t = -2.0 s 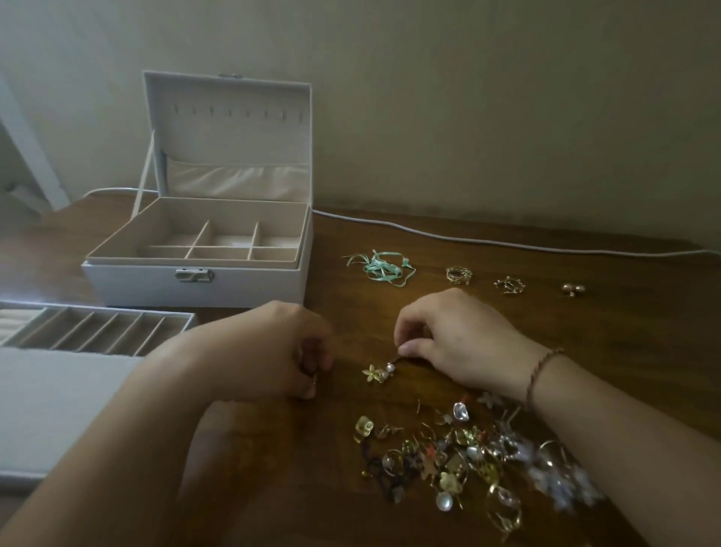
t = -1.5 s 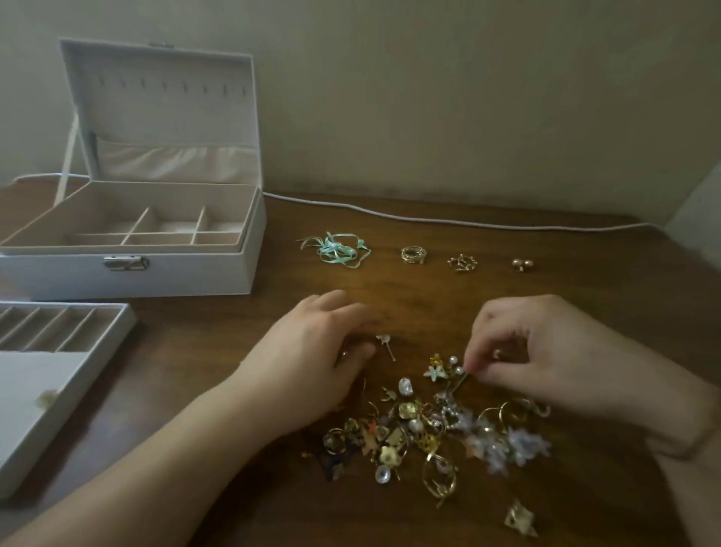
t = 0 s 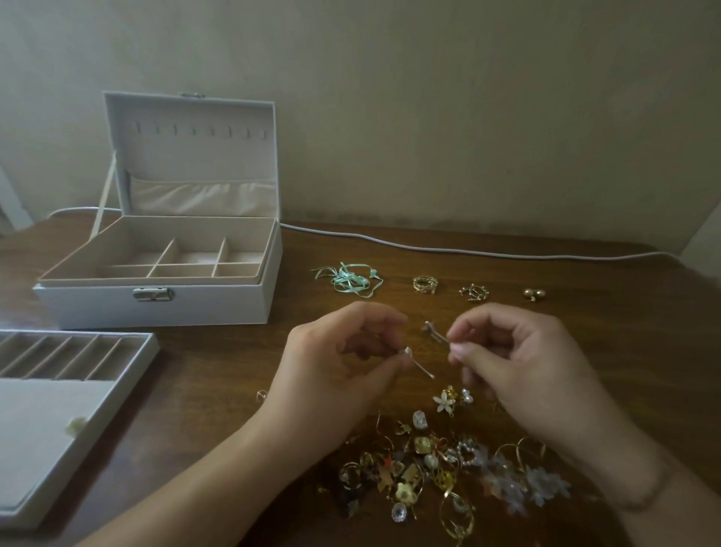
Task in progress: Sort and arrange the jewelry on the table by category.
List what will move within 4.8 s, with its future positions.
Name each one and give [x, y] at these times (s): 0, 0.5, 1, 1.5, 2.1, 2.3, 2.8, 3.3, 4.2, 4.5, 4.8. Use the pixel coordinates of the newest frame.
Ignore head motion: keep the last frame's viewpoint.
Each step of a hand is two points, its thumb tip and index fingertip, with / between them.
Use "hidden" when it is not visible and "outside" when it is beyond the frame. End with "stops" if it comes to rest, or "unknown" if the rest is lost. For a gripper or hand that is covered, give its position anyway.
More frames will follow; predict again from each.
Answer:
butterfly stick earring: [418, 363] [406, 359] [340, 326] [330, 324] stops
butterfly stick earring: [435, 333] [404, 352] [339, 311] stops
white flower earring with pearl drop: [336, 385] [336, 385] [336, 385] [336, 385] [328, 382] [315, 366] [335, 359] [350, 386] [357, 344] [361, 349] [365, 353]
pale lilac flower cluster earrings: [527, 485] [527, 485] [527, 485] [527, 485] [527, 485] [527, 485] [527, 485] [527, 485] [527, 485] [527, 485] [549, 472]
left hand: [407, 362]/[405, 316] [405, 359]/[406, 329] [311, 328]/[319, 334] [328, 355]/[338, 353] [332, 385]/[326, 381] [310, 365]/[307, 363] [326, 367]/[341, 356] [351, 381]/[362, 375] [353, 357]/[357, 334] [370, 379]/[360, 332] [372, 381]/[365, 334]
right hand: [450, 347]/[446, 345] [415, 378]/[406, 372] [352, 306]/[339, 291] [371, 301]/[356, 287] [320, 445]/[303, 400] [317, 503]/[309, 473] [352, 387]/[355, 398] [348, 404]/[344, 325] [490, 422]/[489, 419] [510, 481]/[504, 468] [521, 455]/[529, 456]

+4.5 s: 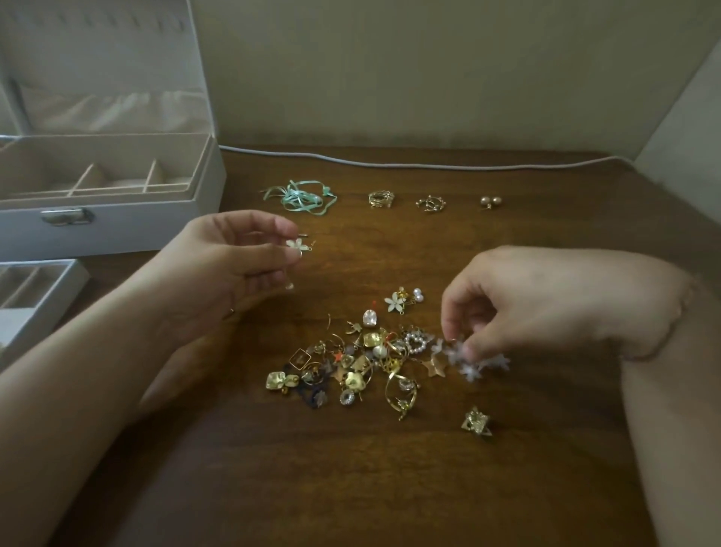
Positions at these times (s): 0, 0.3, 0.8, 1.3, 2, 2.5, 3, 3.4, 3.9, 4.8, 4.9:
white flower earring with pearl drop: [297, 246] [301, 249] [307, 252] [310, 255] [316, 264] [335, 252] [341, 265] [346, 217] [348, 232] stops
white flower earring with pearl drop: [395, 302] [395, 302] [395, 302] [395, 302] [398, 285] [351, 259] [345, 267] [352, 218] [355, 233] [365, 233] [367, 233]
pale lilac flower cluster earrings: [478, 361] [489, 350] [479, 352] stops
twisted gold wire earring: [456, 342] [471, 326] [469, 330] [481, 286] hidden hidden hidden [463, 279] stops
pearl heart earring: [497, 324] [497, 322] [498, 318] [498, 302] hidden hidden hidden [499, 305] stops
left hand: [303, 270]/[300, 234] [303, 270]/[305, 236] [314, 267]/[311, 243] [315, 262]/[313, 244] [318, 280]/[323, 252] [328, 267]/[334, 238] [342, 281]/[337, 258] [266, 233]/[266, 225] [276, 233]/[276, 228] [283, 245]/[282, 234] [283, 246]/[282, 235]
right hand: [452, 360]/[446, 349] [462, 337]/[469, 336] [477, 346]/[451, 326] [482, 283]/[483, 285] [389, 279]/[393, 275] [350, 254]/[342, 240] [338, 272]/[336, 262] [346, 213]/[342, 212] [349, 228]/[350, 233] [372, 225]/[362, 221] [391, 225]/[376, 215]

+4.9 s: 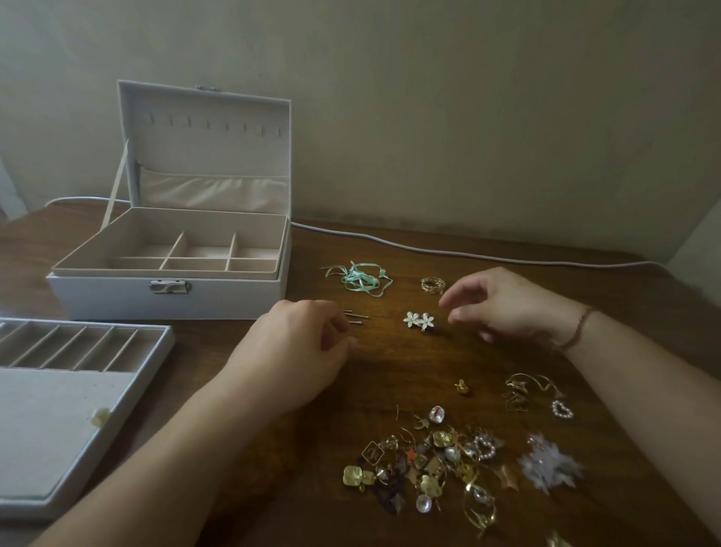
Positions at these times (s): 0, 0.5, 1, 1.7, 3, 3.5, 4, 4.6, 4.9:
twisted gold wire earring: [530, 381] [537, 383] [582, 381] hidden [610, 430] [610, 430] [623, 403] [493, 324] [481, 328]
twisted gold wire earring: [480, 508] [480, 508] [480, 508] [480, 508] [636, 395] [636, 447] [638, 422] [504, 338] [487, 335]
left hand: [358, 333]/[355, 321] [384, 359]/[385, 349] [383, 371]/[383, 360] [432, 431]/[437, 405] [452, 479]/[451, 444] unknown
right hand: [451, 317]/[437, 306] [517, 395]/[510, 373] [561, 366]/[581, 378] [530, 459]/[510, 435] [605, 367]/[588, 383] [597, 460]/[561, 394] [618, 405]/[597, 395] [477, 320]/[463, 316] [475, 343]/[451, 309]

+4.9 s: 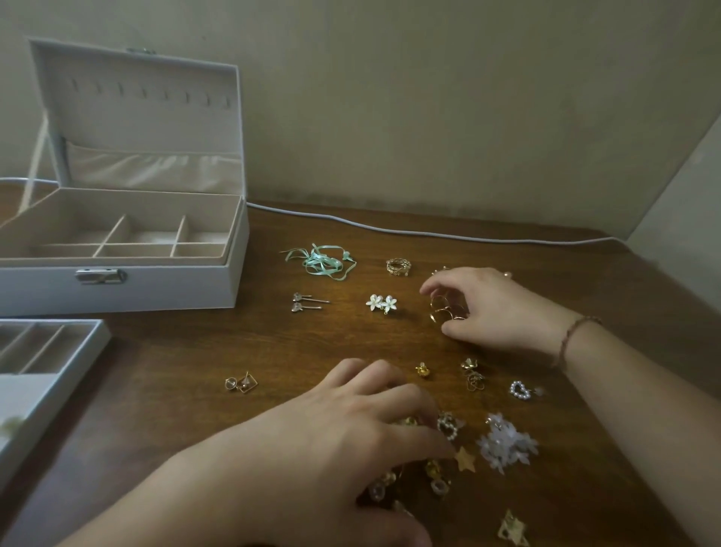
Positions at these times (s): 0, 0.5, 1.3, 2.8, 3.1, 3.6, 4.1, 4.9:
pale lilac flower cluster earrings: [506, 443] [506, 443] [510, 451] [527, 304] [521, 312] [521, 318] stops
white and gold rose stud: [470, 364] [470, 364] [470, 364] [470, 364] [470, 364] [468, 366] [462, 345] [277, 271]
left hand: [441, 527]/[468, 445] [391, 446]/[411, 356] [341, 386]/[354, 354] [346, 377]/[348, 362] [352, 386]/[358, 362] [347, 373]/[359, 352] [392, 362]/[403, 338] [283, 263]/[288, 261]
right hand: [439, 325]/[414, 290] [448, 326]/[435, 289] [504, 483]/[472, 435] [520, 314]/[503, 289] [519, 329]/[497, 305] [459, 371]/[445, 349] [481, 358]/[463, 342] [471, 457]/[443, 431]

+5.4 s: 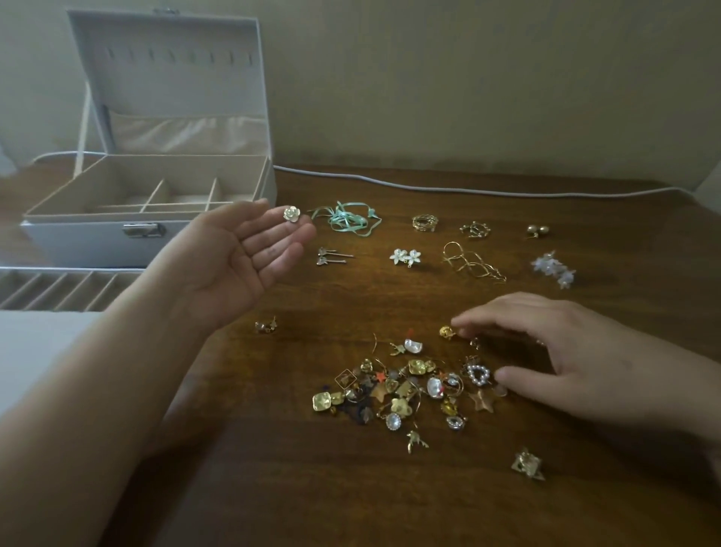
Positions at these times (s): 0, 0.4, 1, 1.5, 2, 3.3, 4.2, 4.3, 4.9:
white and gold rose stud: [292, 213] [300, 212] [298, 206] [296, 205] [310, 219] [422, 294] [321, 284] stops
white and gold rose stud: [401, 406] [401, 406] [401, 406] [401, 406] [403, 440] [434, 299] [324, 282] stops
left hand: [274, 204]/[295, 210] [272, 201]/[305, 208] [264, 194]/[306, 203] [265, 194]/[304, 201] [282, 201]/[316, 218] [441, 310]/[439, 292] [335, 277]/[347, 256] [335, 278]/[344, 257] [325, 322]/[328, 296]
right hand: [485, 376]/[443, 325] [509, 383]/[468, 363] [454, 445]/[424, 398] [418, 455]/[378, 385] [398, 459]/[401, 448] [454, 294]/[435, 307] [470, 297]/[463, 295] [466, 310]/[451, 295] [448, 335]/[441, 337]

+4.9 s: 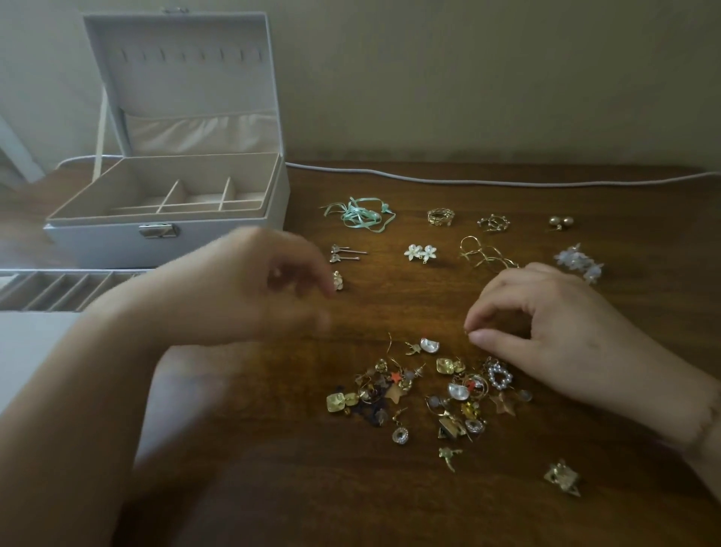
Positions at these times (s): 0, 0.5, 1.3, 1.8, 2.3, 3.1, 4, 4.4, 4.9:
small gold and crystal stud: [469, 333] [488, 328] [523, 320] [496, 318] [478, 328] [385, 279] [397, 281] stops
small gold and crystal stud: [470, 409] [470, 409] [464, 352] [460, 313] [472, 331] [380, 276] stops
clear crystal earring with red accent: [429, 345] [429, 345] [429, 345] [429, 345] [429, 345] [429, 345] [429, 345] [433, 369] [437, 349]
left hand: [337, 322]/[341, 294] [378, 425]/[379, 389] [472, 416]/[492, 406] [459, 321]/[460, 294] [468, 332]/[467, 279] [447, 364]/[458, 357] [415, 369]/[433, 343] [430, 381]/[438, 369] [440, 352]/[446, 348]
right hand: [466, 335]/[458, 336] [516, 314]/[517, 308] [511, 341]/[501, 321] [488, 340]/[478, 312] [479, 346]/[470, 334] [379, 272]/[378, 273] [464, 398]/[436, 375] [460, 412]/[441, 387] [465, 402]/[454, 389]

